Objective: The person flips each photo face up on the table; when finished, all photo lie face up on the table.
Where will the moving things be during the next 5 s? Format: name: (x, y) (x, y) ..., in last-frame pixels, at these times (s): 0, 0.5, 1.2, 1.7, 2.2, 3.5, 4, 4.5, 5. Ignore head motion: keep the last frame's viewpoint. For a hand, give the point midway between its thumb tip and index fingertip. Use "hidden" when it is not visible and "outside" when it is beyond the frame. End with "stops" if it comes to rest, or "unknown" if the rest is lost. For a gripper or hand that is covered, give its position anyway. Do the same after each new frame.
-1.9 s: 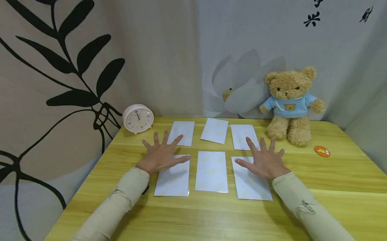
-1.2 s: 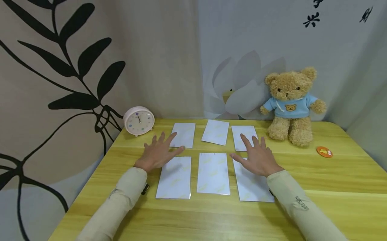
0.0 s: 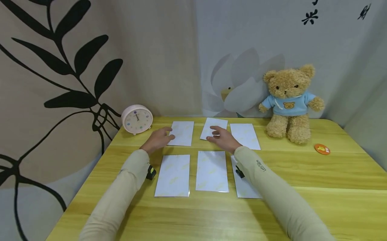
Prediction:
green leaf photo: (181, 133) (181, 133) (183, 130) (185, 128) (182, 126) (183, 120) (181, 130) stops
left hand: (171, 132) (170, 132) (169, 125) (176, 120) (177, 113) (176, 121) (170, 126) (170, 128) (186, 123)
right hand: (205, 132) (189, 130) (176, 126) (177, 120) (178, 114) (192, 116) (189, 124) (188, 125) (204, 120)

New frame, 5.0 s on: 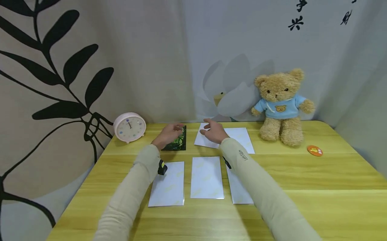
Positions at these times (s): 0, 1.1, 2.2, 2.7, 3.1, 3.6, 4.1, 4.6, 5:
sunflower photo: (206, 137) (203, 135) (200, 134) (199, 126) (201, 132) (202, 137) stops
left hand: (180, 128) (190, 125) (198, 120) (194, 127) (190, 126) (190, 135) (192, 132) (214, 134) (224, 133)
right hand: (198, 125) (200, 128) (200, 118) (207, 122) (211, 128) (209, 131) (209, 130) (228, 130) (239, 136)

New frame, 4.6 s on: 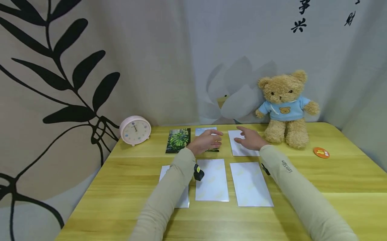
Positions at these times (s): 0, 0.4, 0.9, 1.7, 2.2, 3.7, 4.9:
salad bowl photo: (242, 143) (242, 143) (242, 143) (234, 135) (231, 133) (233, 135) (234, 138)
left hand: (218, 136) (228, 135) (230, 136) (227, 130) (228, 124) (214, 125) (202, 132)
right hand: (232, 132) (244, 138) (244, 138) (229, 131) (230, 123) (242, 128) (238, 129)

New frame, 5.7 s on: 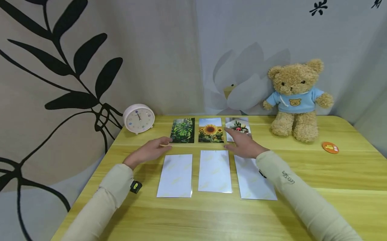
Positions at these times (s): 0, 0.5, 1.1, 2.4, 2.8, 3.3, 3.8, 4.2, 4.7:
yellow ginkgo leaf photo: (176, 175) (176, 175) (176, 175) (174, 162) stops
left hand: (168, 143) (161, 164) (163, 173) (170, 149) (170, 148) (170, 152) (164, 153) (159, 148) (161, 146)
right hand: (221, 136) (196, 153) (176, 175) (169, 152) (171, 150) (177, 147) (185, 146) (184, 147) (183, 153)

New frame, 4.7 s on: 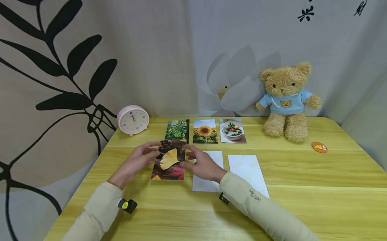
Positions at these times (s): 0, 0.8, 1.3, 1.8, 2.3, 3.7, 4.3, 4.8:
fruit tart photo: (208, 171) (208, 171) (208, 171) (208, 171) (208, 171) (209, 167) (209, 165) (204, 161)
left hand: (156, 147) (160, 152) (161, 153) (165, 151) (191, 165) (191, 159) (197, 154) (198, 147)
right hand: (178, 153) (175, 157) (175, 158) (180, 157) (204, 161) (201, 162) (198, 159) (199, 149)

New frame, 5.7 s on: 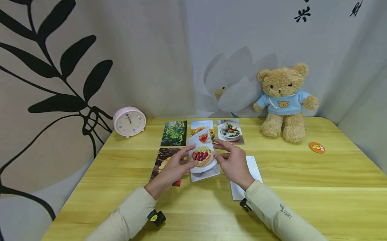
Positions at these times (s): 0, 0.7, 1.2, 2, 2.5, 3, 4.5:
fruit tart photo: (203, 155) (205, 157) (203, 161) (202, 168) stops
white-backed photo: (247, 177) (247, 177) (247, 177) (247, 177) (247, 177) (247, 177) (231, 167)
left hand: (193, 152) (190, 154) (188, 155) (192, 162) (209, 168) (227, 178) (222, 153)
right hand: (210, 147) (214, 150) (212, 152) (209, 158) (215, 161) (244, 173) (223, 156)

